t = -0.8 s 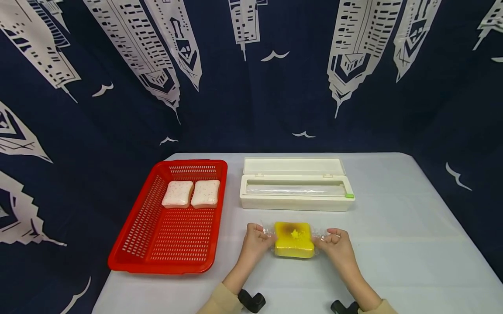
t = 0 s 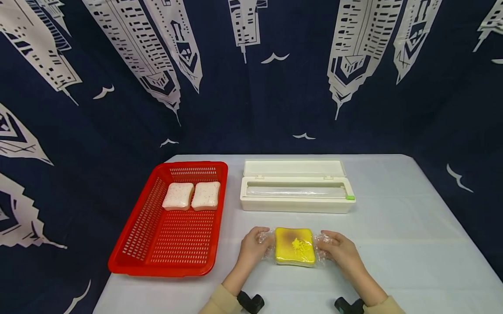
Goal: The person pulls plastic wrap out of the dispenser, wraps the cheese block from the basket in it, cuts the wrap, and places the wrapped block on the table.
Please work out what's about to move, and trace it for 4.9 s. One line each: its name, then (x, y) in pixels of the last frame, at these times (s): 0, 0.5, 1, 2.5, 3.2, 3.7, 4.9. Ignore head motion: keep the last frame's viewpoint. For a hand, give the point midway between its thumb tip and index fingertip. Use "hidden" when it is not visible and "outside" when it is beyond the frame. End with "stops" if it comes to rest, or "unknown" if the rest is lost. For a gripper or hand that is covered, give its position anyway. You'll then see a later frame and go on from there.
right hand: (326, 238) (325, 242) (321, 247) (321, 237) (297, 257) (302, 246) (307, 246)

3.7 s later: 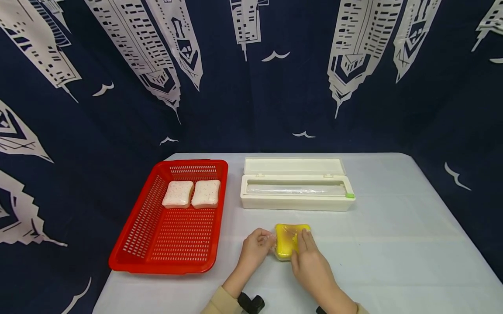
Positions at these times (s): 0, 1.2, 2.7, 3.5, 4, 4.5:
left hand: (280, 238) (282, 235) (275, 227) (280, 229) (281, 226) (282, 243)
right hand: (302, 244) (307, 243) (311, 232) (310, 230) (313, 227) (313, 237)

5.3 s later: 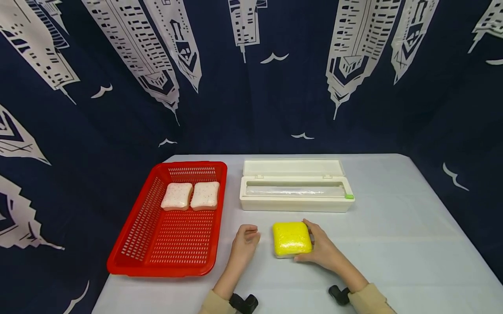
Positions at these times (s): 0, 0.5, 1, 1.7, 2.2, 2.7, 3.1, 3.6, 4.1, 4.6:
yellow cheese block in plastic wrap: (292, 240) (311, 236) (380, 211) (369, 201) stops
left hand: (264, 231) (260, 232) (263, 233) (264, 235) (258, 220) (255, 194) (256, 191) (258, 190) (259, 189) (258, 184)
right hand: (304, 238) (325, 235) (396, 213) (387, 203) (379, 198) (344, 187) stops

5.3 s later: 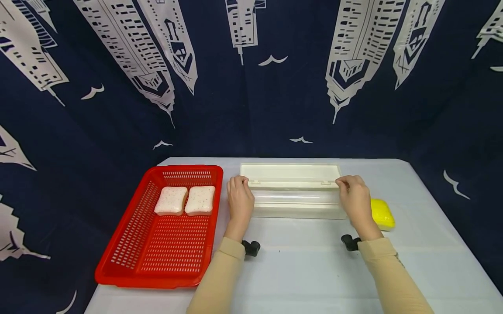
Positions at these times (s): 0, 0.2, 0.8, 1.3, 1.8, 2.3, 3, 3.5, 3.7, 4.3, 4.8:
clear plastic wrap sheet: (293, 189) (294, 186) (295, 175) (298, 163) (301, 154) (300, 159) (303, 202) (299, 252) (297, 258) stops
left hand: (252, 180) (251, 176) (247, 153) (245, 134) (243, 120) (241, 128) (242, 209) (239, 284) (242, 297) (248, 304) (251, 301)
right hand: (344, 182) (346, 176) (354, 155) (366, 134) (377, 120) (382, 133) (391, 220) (372, 284) (364, 302) (361, 312) (358, 305)

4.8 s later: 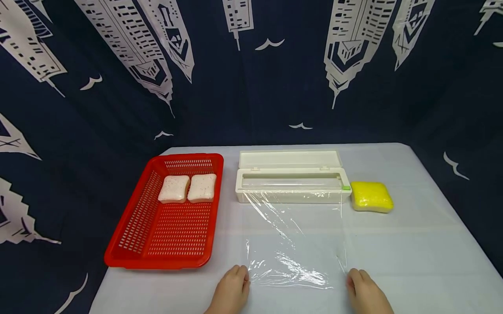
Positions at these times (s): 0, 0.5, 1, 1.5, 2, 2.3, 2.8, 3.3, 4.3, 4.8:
white speckled cheese block: (202, 188) (202, 188) (202, 188) (202, 188) (202, 188) (202, 188) (202, 188) (202, 186) (200, 183) (211, 164)
left hand: (253, 282) (252, 281) (251, 275) (252, 274) (249, 271) (228, 235) (190, 172) (207, 186) (200, 184) (213, 167)
right hand: (355, 284) (359, 286) (349, 281) (350, 277) stops

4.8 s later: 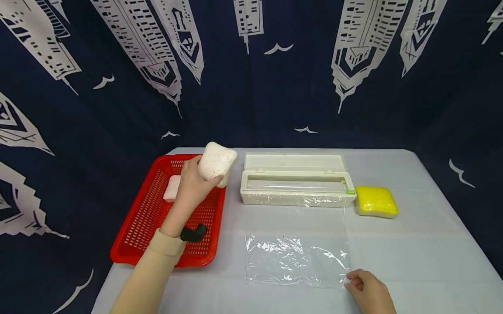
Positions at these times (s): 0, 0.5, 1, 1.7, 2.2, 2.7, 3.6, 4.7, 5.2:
white speckled cheese block: (217, 164) (288, 214) (300, 241) (295, 239) stops
clear plastic wrap sheet: (297, 242) (297, 242) (297, 242) (297, 242) (296, 240) (297, 240) (296, 231) stops
left hand: (219, 168) (287, 214) (300, 238) (290, 239) (258, 279) (256, 270) (255, 243) (257, 241) (256, 238)
right hand: (352, 282) (353, 283) (353, 283) (352, 281) (354, 276) (355, 274) (354, 252) (346, 247) (347, 243)

